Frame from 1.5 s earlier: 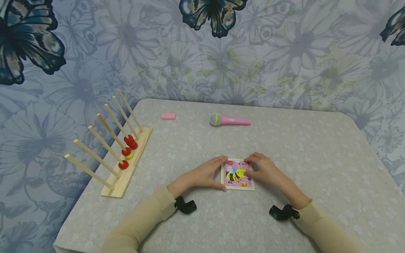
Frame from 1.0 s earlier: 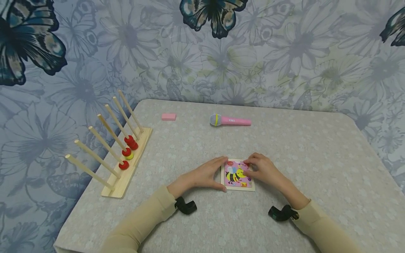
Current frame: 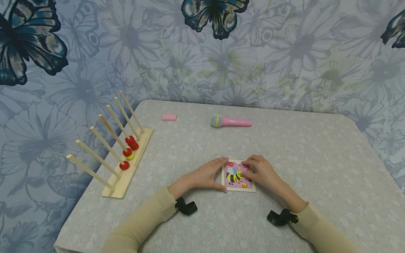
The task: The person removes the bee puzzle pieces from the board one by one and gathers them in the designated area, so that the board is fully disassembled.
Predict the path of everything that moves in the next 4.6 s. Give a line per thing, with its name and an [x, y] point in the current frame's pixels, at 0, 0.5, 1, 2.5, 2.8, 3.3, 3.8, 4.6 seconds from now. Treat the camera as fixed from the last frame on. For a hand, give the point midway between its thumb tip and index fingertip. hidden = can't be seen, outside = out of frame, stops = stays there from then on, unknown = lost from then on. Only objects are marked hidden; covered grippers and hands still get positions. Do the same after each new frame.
pink corner puzzle piece with bee antenna: [247, 167] [273, 157] [308, 164] stops
puzzle piece with yellow bee face: [245, 176] [245, 176] [245, 176] [245, 176] [246, 175] [253, 171] [310, 178] hidden
right hand: [236, 170] [266, 158] [302, 164] [241, 176] [241, 176] [250, 172] [306, 177] [268, 172]

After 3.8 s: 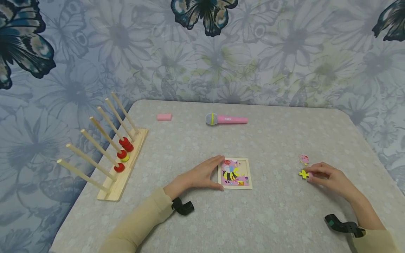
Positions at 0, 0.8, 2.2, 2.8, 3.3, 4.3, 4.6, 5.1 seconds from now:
pink corner puzzle piece with orange label: [243, 181] [243, 181] [243, 181] [243, 181] [241, 182] [308, 191] stops
right hand: [301, 174] [262, 170] [237, 180] [236, 180] [237, 180] [300, 189] [282, 166] [231, 167]

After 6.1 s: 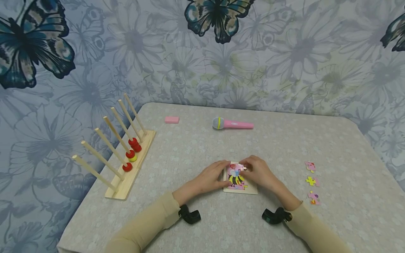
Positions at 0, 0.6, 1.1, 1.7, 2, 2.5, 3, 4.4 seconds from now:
pink edge puzzle piece with wing tip: [240, 167] [241, 166] [287, 158] [288, 160] stops
puzzle piece with bee stripes and blue wing: [239, 177] [239, 177] [239, 177] [239, 177] [239, 177] [239, 177] [240, 175] [288, 177]
right hand: [234, 168] [235, 166] [281, 159] [271, 156] [235, 172] [233, 175] [232, 175] [241, 179]

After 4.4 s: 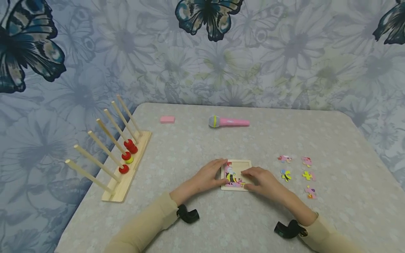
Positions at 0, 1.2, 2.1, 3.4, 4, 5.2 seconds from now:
pink edge puzzle piece with bee legs: [237, 183] [237, 183] [238, 182] [289, 192] stops
pink corner puzzle piece with red logo: [228, 165] [228, 165] [228, 165] [228, 165] [228, 164] [264, 155]
right hand: [239, 179] [234, 181] [232, 183] [225, 167] [223, 167] [233, 165]

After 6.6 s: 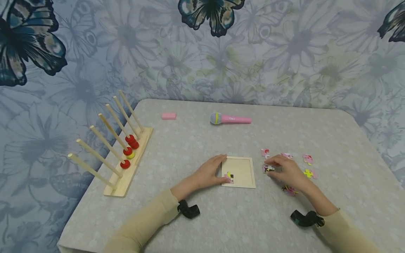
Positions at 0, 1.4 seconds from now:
right hand: [261, 169] [225, 178]

